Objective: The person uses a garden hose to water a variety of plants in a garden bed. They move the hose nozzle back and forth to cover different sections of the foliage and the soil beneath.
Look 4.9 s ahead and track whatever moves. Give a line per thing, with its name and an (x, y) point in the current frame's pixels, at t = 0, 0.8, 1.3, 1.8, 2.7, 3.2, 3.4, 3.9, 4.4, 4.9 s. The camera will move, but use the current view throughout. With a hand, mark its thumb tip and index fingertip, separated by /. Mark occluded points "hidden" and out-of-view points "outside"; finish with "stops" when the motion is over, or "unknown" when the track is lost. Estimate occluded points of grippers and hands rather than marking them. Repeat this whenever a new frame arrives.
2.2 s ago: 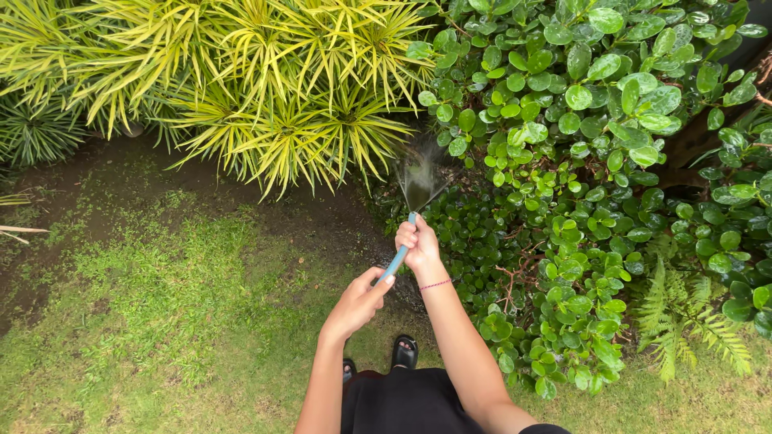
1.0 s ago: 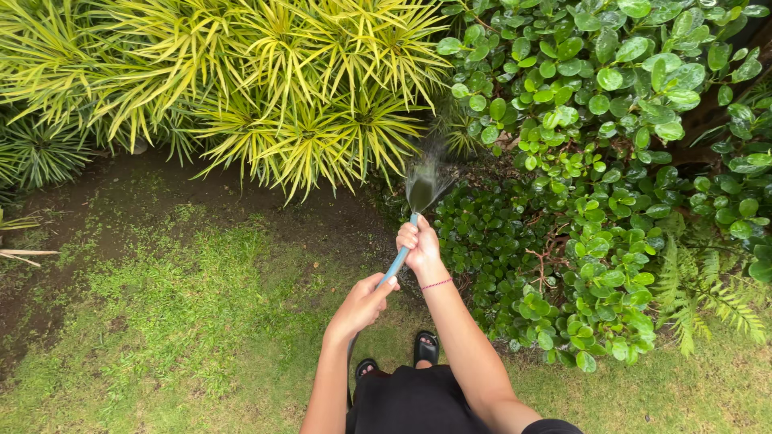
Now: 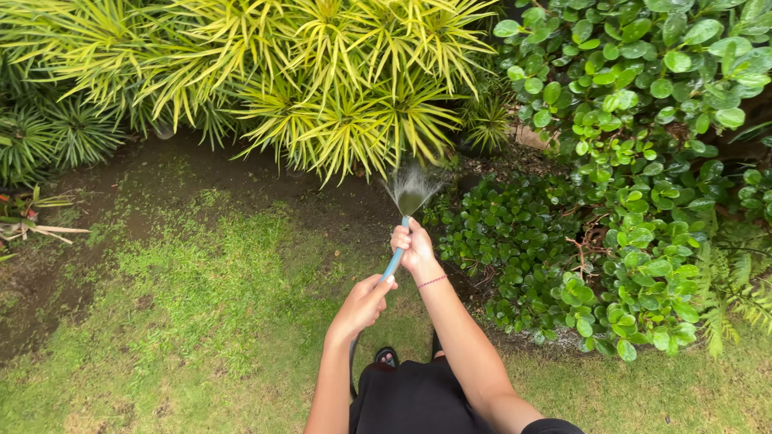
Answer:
light blue garden hose: (394, 260) (381, 268) (379, 266) (384, 263) (395, 263) stops
left hand: (389, 279)/(394, 290) (377, 288)/(382, 297) (374, 286)/(381, 296) (382, 281)/(387, 291) (393, 279)/(396, 290) stops
right hand: (412, 218)/(407, 229) (396, 222)/(392, 234) (394, 221)/(391, 234) (403, 218)/(397, 227) (417, 220)/(410, 230) (420, 224)/(415, 225) (419, 221)/(416, 223) (422, 225)/(416, 225) (424, 229)/(415, 236) (428, 230)/(418, 237)

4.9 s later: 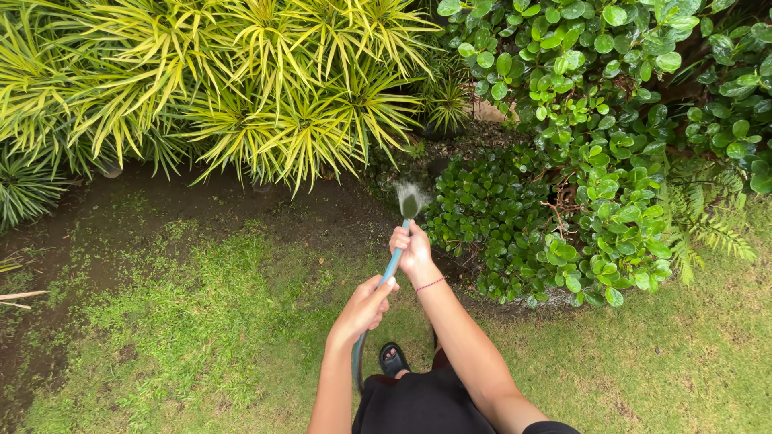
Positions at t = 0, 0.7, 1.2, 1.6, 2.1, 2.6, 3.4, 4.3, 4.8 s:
light blue garden hose: (393, 263) (394, 263) (394, 262) (394, 265) (394, 264) (394, 262) (393, 251) (411, 225) (418, 209)
left hand: (391, 280)/(395, 292) (391, 280)/(396, 292) (392, 281)/(397, 292) (392, 282)/(397, 293) (392, 282)/(398, 292) (391, 274)/(398, 286) (392, 263)/(401, 275) (424, 239)/(422, 245) (429, 224)/(431, 226)
right hand: (414, 222)/(406, 231) (418, 225)/(410, 235) (419, 223)/(410, 232) (416, 224)/(407, 234) (415, 220)/(407, 233) (416, 221)/(407, 232) (406, 207)/(401, 212) (420, 178)/(415, 184) (424, 159)/(423, 164)

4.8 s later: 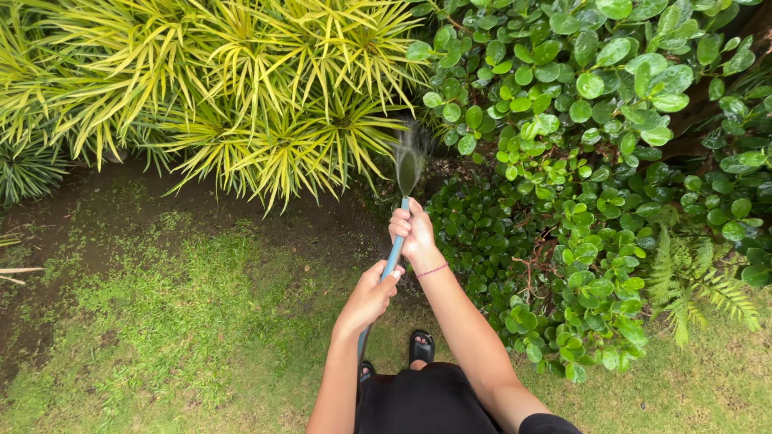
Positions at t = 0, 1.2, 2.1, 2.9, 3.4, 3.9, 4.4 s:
light blue garden hose: (394, 252) (409, 247) (403, 235) (401, 247) (396, 260) stops
left hand: (399, 273)/(402, 273) (417, 263)/(414, 274) (406, 252)/(403, 270) (396, 268)/(390, 290) (384, 279)/(378, 300) (385, 281)/(379, 301) (394, 280)/(388, 300)
right hand: (412, 199)/(409, 204) (427, 187)/(420, 200) (420, 170)/(417, 172) (426, 189)/(419, 207) (434, 219)/(423, 228) (429, 221)/(417, 228) (420, 210)/(411, 222)

